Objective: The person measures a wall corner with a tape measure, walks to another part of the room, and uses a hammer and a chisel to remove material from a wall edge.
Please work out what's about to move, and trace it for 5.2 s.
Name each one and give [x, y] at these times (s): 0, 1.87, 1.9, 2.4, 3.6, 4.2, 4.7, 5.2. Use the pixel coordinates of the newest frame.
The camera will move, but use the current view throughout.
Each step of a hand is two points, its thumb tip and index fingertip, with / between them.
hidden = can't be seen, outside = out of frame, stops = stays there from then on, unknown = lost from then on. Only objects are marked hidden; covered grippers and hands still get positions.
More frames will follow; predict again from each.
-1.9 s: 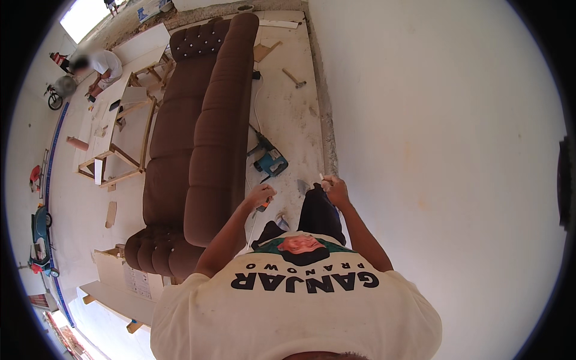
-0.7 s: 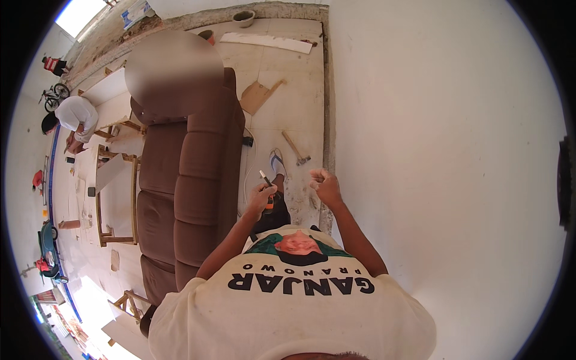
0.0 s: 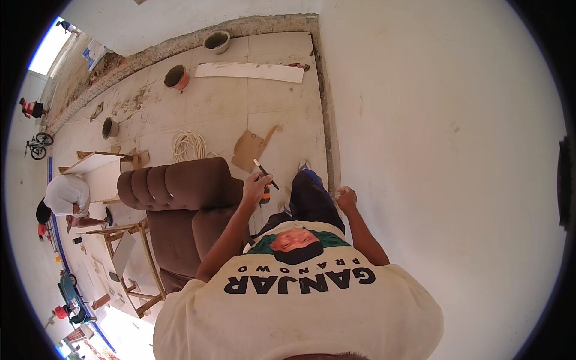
orange and black tape measure: [265, 194] [300, 71] [302, 71] [299, 69] hidden hidden hidden hidden
wooden-handled hammer: [301, 205] [301, 205] [301, 205] [301, 205] [301, 205] [301, 205] [309, 201] [309, 175]
ribbed steel chisel: hidden hidden hidden hidden hidden hidden [306, 201] [299, 184]
black pencil: [265, 174] hidden hidden hidden [293, 211] [292, 210] [293, 187] [294, 165]
small white piece: [337, 193] [324, 92] [325, 92] hidden hidden hidden hidden hidden
left hand: [270, 177]/[270, 181] [310, 70]/[307, 72] [311, 68]/[308, 71] [306, 67]/[306, 71] [311, 81]/[319, 81] [312, 83]/[318, 82] [314, 80]/[315, 78] [309, 61]/[311, 60]
right hand: [339, 196]/[338, 190] [323, 93]/[325, 95] [324, 93]/[326, 94] [321, 92]/[320, 93] [288, 202]/[284, 206] [286, 201]/[283, 205] [305, 193]/[302, 193] [303, 176]/[302, 175]

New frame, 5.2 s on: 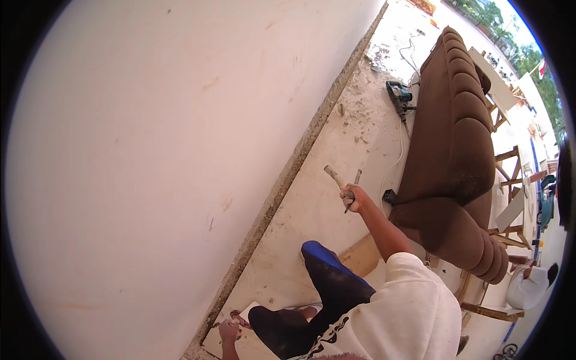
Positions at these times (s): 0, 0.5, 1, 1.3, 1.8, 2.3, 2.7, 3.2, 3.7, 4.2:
orange and black tape measure: hidden [341, 234] [395, 115] [412, 59] [418, 39] [417, 20] [416, 8] [416, 9] [409, 1] outside
wooden-handled hammer: [340, 183] [463, 151] [464, 53] [446, 17] [436, 19] [427, 3] outside outside outside outside
ribbed steel chisel: [356, 180] [439, 178] [449, 99] [454, 60] [440, 39] hidden hidden hidden hidden hidden
black pencil: [347, 206] [394, 177] [469, 121] [468, 74] hidden hidden hidden hidden hidden hidden
left hand: [237, 324]/[232, 323] [349, 209]/[352, 212] [402, 99]/[402, 107] [415, 48]/[416, 57] [421, 34]/[422, 41] [419, 16]/[420, 21] [418, 6]/[420, 9] [417, 6]/[418, 10] outside/[409, 2] outside
right hand: [346, 187]/[346, 189] [436, 215]/[427, 222] [466, 120]/[463, 135] [459, 64]/[452, 72] [442, 40]/[436, 43] [428, 15]/[425, 19] [424, 4]/[422, 7] [423, 5]/[421, 8] [428, 5]/[426, 6] [431, 3]/[429, 4]

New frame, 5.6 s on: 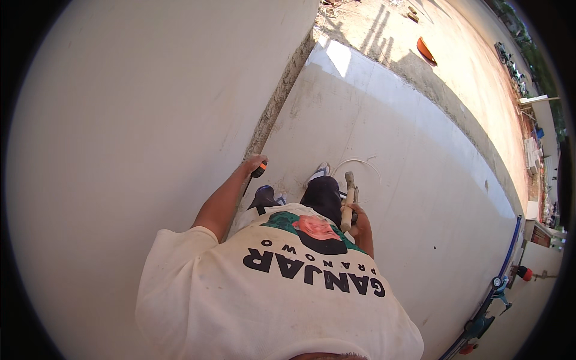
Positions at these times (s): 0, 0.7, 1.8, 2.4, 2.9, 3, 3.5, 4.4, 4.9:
orange and black tape measure: [259, 169] [301, 121] [357, 51] [353, 39] [338, 48] [331, 51] hidden hidden [328, 66]
wooden-handled hammer: [348, 202] [394, 94] [403, 26] [384, 6] [355, 19] [350, 23] [343, 35] stops
ribbed steel chisel: [356, 197] [397, 91] [403, 25] [382, 5] [352, 17] [346, 21] [339, 34] [327, 52] [332, 50]
black pencil: hidden hidden [416, 31] [384, 22] [365, 18] [359, 22] [352, 30] [338, 45] [337, 46]
left hand: [267, 160]/[263, 163] [305, 112]/[303, 116] [357, 46]/[355, 50] [352, 34]/[350, 38] [336, 44]/[333, 46] [334, 49]/[331, 51] [331, 61]/[329, 61] [331, 55]/[325, 56] [330, 49]/[327, 48]
right hand: [351, 203]/[345, 204] [395, 95]/[391, 99] [404, 26]/[403, 29] [384, 5]/[385, 9] [356, 20]/[358, 22] [350, 23]/[353, 26] [344, 36]/[345, 36] [335, 52]/[333, 50] [335, 38]/[334, 34]

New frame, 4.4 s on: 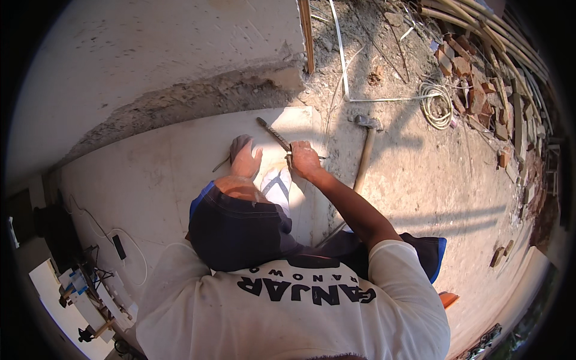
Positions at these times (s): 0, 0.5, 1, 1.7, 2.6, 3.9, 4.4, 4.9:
wooden-handled hammer: [365, 155] [361, 155] [365, 149] [339, 105] [370, 147] [368, 118] stops
ribbed steel chisel: [277, 137] [274, 148] stops
black pencil: [312, 157] [301, 155] stops
left hand: [260, 151]/[252, 140] [272, 143]/[268, 133] [280, 142]/[277, 133] [296, 117]/[294, 116] [322, 89]/[326, 94] [326, 80]/[328, 82] stops
right hand: [290, 157]/[294, 148] [351, 137]/[366, 130] [358, 136]/[364, 137] [342, 113]/[346, 109] [365, 133]/[372, 128] [332, 86]/[330, 91] stops

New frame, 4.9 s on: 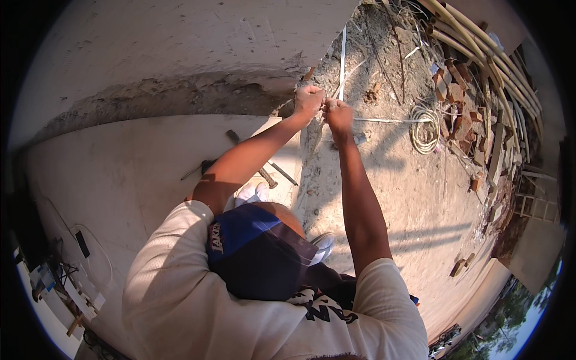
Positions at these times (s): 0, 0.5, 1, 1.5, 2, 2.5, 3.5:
wooden-handled hammer: [359, 139] [359, 139] [359, 139] [359, 139] [359, 139] [357, 165] [351, 158]
left hand: [323, 92]/[323, 97] [322, 95]/[324, 98] [322, 91]/[323, 96] [322, 92]/[320, 97] [317, 95]/[318, 100] [312, 110]/[312, 109] [311, 105]/[312, 101]
right hand: [329, 99]/[322, 104] [328, 101]/[322, 106] [332, 104]/[329, 106] [331, 104]/[328, 108] [332, 148]/[331, 155] [355, 177]/[363, 174] [345, 160]/[356, 160]

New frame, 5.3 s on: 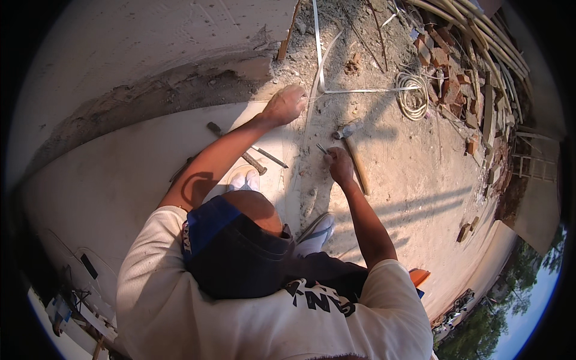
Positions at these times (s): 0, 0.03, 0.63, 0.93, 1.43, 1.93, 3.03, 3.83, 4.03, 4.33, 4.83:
wooden-handled hammer: [356, 160] [356, 160] [356, 160] [356, 160] [356, 160] [350, 148] [386, 171] [402, 154] [412, 139] [433, 135] [430, 130]
ribbed steel chisel: [238, 149] [238, 149] [238, 149] [237, 147] [222, 142] [267, 109] [347, 44] [315, 44] stops
pair of metal nails: [322, 149] [322, 149] [293, 139] [271, 137] [265, 146] stops
left hand: [303, 102]/[302, 96] [301, 101]/[299, 96] [243, 128]/[242, 121] [232, 151]/[234, 141] [214, 146]/[218, 137] [271, 112]/[274, 112] [335, 57]/[336, 54] [317, 57]/[311, 46] [316, 58]/[311, 47] [313, 55]/[312, 44] [311, 56]/[306, 46]
right hand: [329, 155]/[331, 151] [328, 156]/[331, 152] [298, 144]/[302, 143] [278, 141]/[281, 137] [318, 129]/[325, 123] [347, 146]/[353, 142] [377, 143]/[378, 142] [391, 129]/[392, 120] [402, 119]/[396, 113] [423, 109]/[420, 105] [412, 103]/[412, 101]

